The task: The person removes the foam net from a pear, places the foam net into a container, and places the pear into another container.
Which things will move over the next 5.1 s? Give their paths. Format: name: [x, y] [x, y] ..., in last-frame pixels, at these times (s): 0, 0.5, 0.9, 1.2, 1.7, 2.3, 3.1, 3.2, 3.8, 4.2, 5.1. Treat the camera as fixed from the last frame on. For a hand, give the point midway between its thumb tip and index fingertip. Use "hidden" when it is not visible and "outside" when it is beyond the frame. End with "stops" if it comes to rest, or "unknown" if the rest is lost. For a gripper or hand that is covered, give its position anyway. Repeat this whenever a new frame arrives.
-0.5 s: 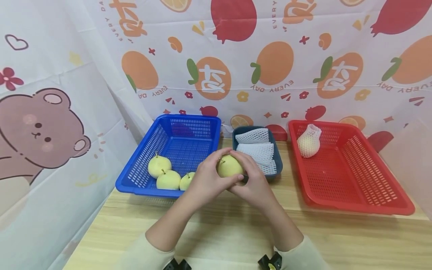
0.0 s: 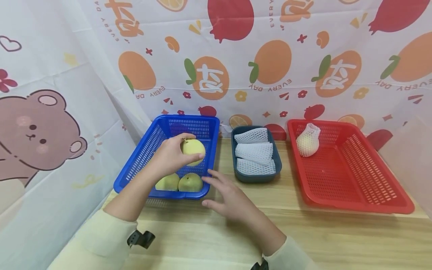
yellow pear: [193, 152] [196, 161] [197, 165] [196, 164] [186, 167] stops
yellow pear: [307, 145] [307, 145] [307, 145] [307, 145] [307, 145] [307, 145] [307, 145] [307, 145] [307, 145] [305, 145] [318, 135]
white foam net: [308, 140] [308, 140] [308, 140] [308, 140] [308, 140] [308, 140] [308, 140] [308, 140] [308, 140] [306, 141] [319, 131]
left hand: [188, 148] [191, 158] [192, 163] [189, 161] [180, 164] [186, 151] [243, 183] [244, 183] [244, 181] [242, 181] [245, 178]

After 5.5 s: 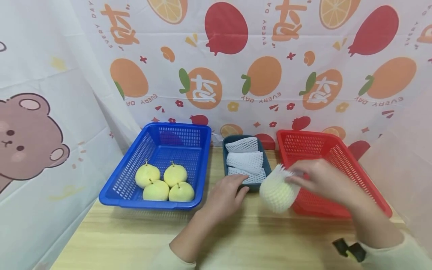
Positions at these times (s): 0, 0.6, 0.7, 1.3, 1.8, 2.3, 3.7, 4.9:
yellow pear: [278, 194] [249, 217] [249, 217] stops
white foam net: [279, 190] [249, 213] [249, 212] [249, 211] [250, 209] [249, 206] [248, 201] [250, 185]
left hand: [238, 184] [236, 201] [235, 203] [236, 204] [239, 199] [239, 197] [239, 199] [233, 187]
right hand: [275, 181] [240, 205] [239, 206] [244, 204] [244, 200] [240, 199] [243, 200] [248, 183]

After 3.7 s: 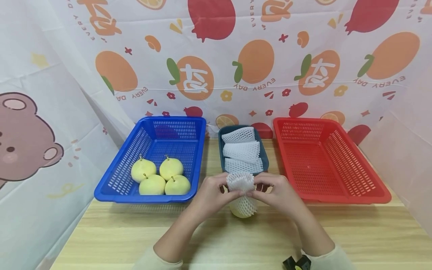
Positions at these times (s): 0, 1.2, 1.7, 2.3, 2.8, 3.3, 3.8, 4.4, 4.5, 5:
white foam net: [242, 193] [244, 177] [257, 148] [242, 153] stops
left hand: [232, 191] [225, 179] [238, 196] [238, 201] [238, 200] [239, 198] [239, 197] [239, 198] [239, 199] [242, 205]
right hand: [237, 192] [241, 174] [253, 147] [242, 153] [239, 154] [236, 157] [235, 155] [230, 160] [228, 164] [227, 169]

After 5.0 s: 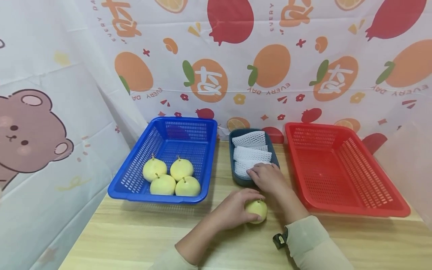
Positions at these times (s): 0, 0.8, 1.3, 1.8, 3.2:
yellow pear: [255, 211] [230, 184] [195, 145] [198, 150] [196, 158]
left hand: [253, 209] [228, 181] [190, 136] [191, 143] [192, 133]

